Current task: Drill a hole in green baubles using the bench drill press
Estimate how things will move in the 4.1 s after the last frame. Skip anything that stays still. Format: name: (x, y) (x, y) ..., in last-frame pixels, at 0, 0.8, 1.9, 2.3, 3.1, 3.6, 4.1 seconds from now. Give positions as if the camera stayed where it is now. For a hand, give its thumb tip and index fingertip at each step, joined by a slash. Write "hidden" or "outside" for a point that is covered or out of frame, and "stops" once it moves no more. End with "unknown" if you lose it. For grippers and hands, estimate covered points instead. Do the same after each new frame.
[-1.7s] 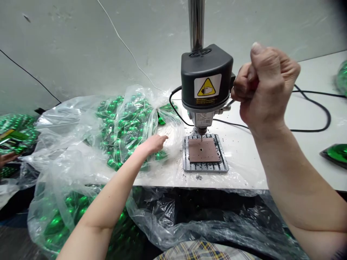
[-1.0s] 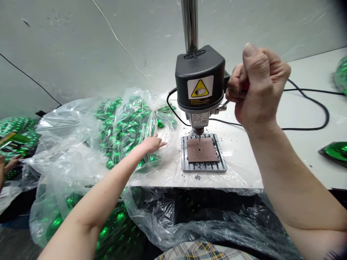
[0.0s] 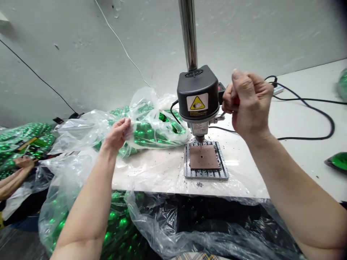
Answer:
clear plastic bag of green baubles: (142, 127) (135, 139) (136, 135) stops
drill press lever with red knob: (233, 104) (235, 105) (226, 108) (232, 105) (233, 104) (232, 104) (233, 118)
shiny green bauble: hidden hidden (166, 152) (189, 157) (198, 149) (202, 152) (203, 151)
left hand: (138, 124)/(132, 130) (181, 157)/(175, 163) (162, 146)/(168, 142) (187, 152)/(188, 151) (203, 153)/(196, 143) (207, 157)/(201, 146) (208, 158)/(200, 147)
right hand: (234, 71)/(239, 101) (236, 68)/(236, 102) (231, 70)/(238, 100) (237, 69)/(242, 98) (235, 74)/(240, 96) (241, 72)/(240, 96) (231, 95)/(241, 121)

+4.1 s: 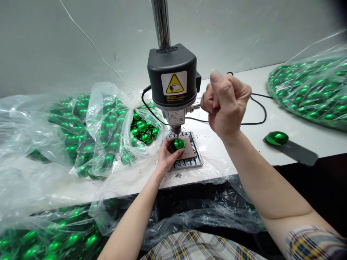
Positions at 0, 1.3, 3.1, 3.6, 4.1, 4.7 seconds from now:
drill press lever with red knob: (211, 104) (213, 104) (251, 70) (254, 68) (251, 66) (222, 71)
shiny green bauble: (179, 144) (179, 142) (188, 146) stops
right hand: (212, 74)/(218, 107) (215, 77)/(217, 108) (230, 47)/(215, 95) (229, 35)/(216, 83) (228, 32)/(214, 81) (222, 40)/(205, 64)

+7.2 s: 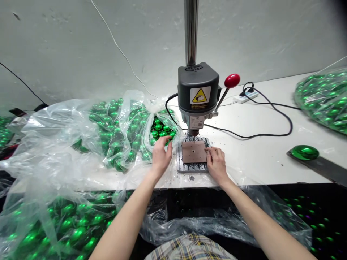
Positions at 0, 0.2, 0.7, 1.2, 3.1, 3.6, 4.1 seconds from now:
shiny green bauble: hidden hidden (158, 129) (167, 153) (174, 154) (177, 151) (177, 150)
left hand: (172, 146)/(173, 141) (170, 143)/(169, 139) (162, 135)/(162, 131) (168, 150)/(167, 145) (168, 149)/(169, 144) (171, 147)/(174, 145) (173, 147)/(172, 143)
right hand: (209, 154)/(204, 150) (208, 153)/(204, 150) (199, 149)/(201, 145) (204, 147)/(205, 143) unknown

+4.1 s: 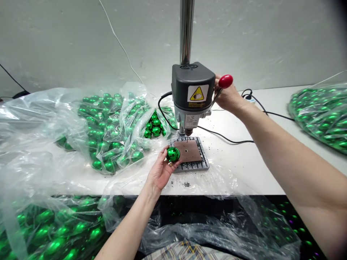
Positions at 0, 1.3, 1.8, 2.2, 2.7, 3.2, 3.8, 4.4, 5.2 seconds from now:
drill press lever with red knob: (222, 87) (222, 87) (222, 87) (220, 89) (220, 88) (221, 88) (226, 99) (226, 119) (225, 126)
shiny green bauble: (173, 154) (187, 163) (179, 159) (177, 147) (183, 144) (187, 146) stops
left hand: (168, 150)/(168, 146) (185, 167)/(181, 155) (183, 162)/(176, 151) (179, 145)/(173, 139) (187, 145)/(180, 140) (191, 150)/(185, 142) stops
right hand: (204, 86)/(202, 86) (186, 166)/(188, 156) (221, 129)/(223, 121) (221, 58)/(219, 78) (209, 55)/(219, 70) (210, 58)/(221, 72) (220, 62)/(230, 92) (222, 108)/(236, 128) (219, 121)/(231, 138)

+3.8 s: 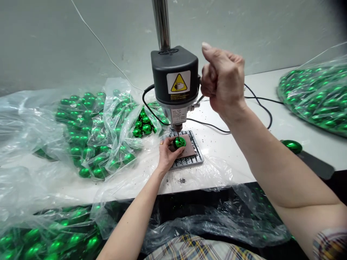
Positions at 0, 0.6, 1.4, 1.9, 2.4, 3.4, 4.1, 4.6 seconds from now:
drill press lever with red knob: (210, 87) (214, 110) (213, 118) (209, 85) stops
shiny green bauble: (179, 142) (180, 143) (180, 143) (186, 180) hidden hidden hidden hidden
shiny green bauble: hidden hidden hidden hidden hidden (168, 139) (178, 141) (179, 143)
left hand: (183, 148)/(176, 139) (184, 148)/(177, 139) (184, 148)/(177, 140) (191, 190)/(188, 176) (153, 141)/(155, 136) (170, 139)/(162, 135) (182, 146)/(176, 136) (184, 146)/(178, 138)
right hand: (198, 41)/(214, 78) (206, 99)/(224, 120) (204, 114)/(220, 131) (195, 45)/(212, 72) (194, 52)/(211, 76) (196, 45)/(212, 75) (197, 47)/(212, 73) (197, 36)/(213, 75)

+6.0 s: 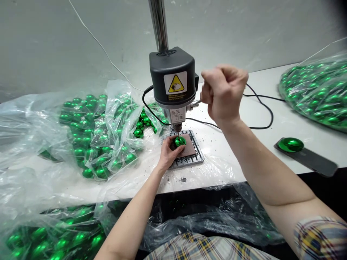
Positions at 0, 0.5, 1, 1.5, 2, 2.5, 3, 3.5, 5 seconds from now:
drill press lever with red knob: (210, 95) (202, 80) (201, 78) (201, 80) (203, 79) (203, 79) (202, 78) (202, 78) (210, 115)
shiny green bauble: (179, 142) (178, 160) hidden hidden hidden hidden hidden hidden hidden
shiny green bauble: hidden hidden hidden (152, 130) (151, 135) (167, 146) (176, 141) (180, 142) (180, 142)
left hand: (184, 146)/(178, 138) (186, 167)/(182, 158) (164, 167)/(166, 159) (157, 133)/(156, 127) (145, 131)/(148, 128) (170, 146)/(165, 139) (180, 147)/(175, 136) (185, 148)/(178, 136) (185, 148)/(179, 136)
right hand: (197, 69)/(212, 96) (189, 52)/(204, 59) (189, 52)/(203, 60) (190, 54)/(202, 64) (191, 49)/(201, 65) (190, 45)/(202, 64) (190, 43)/(202, 63) (192, 46)/(204, 62) (206, 111)/(220, 127)

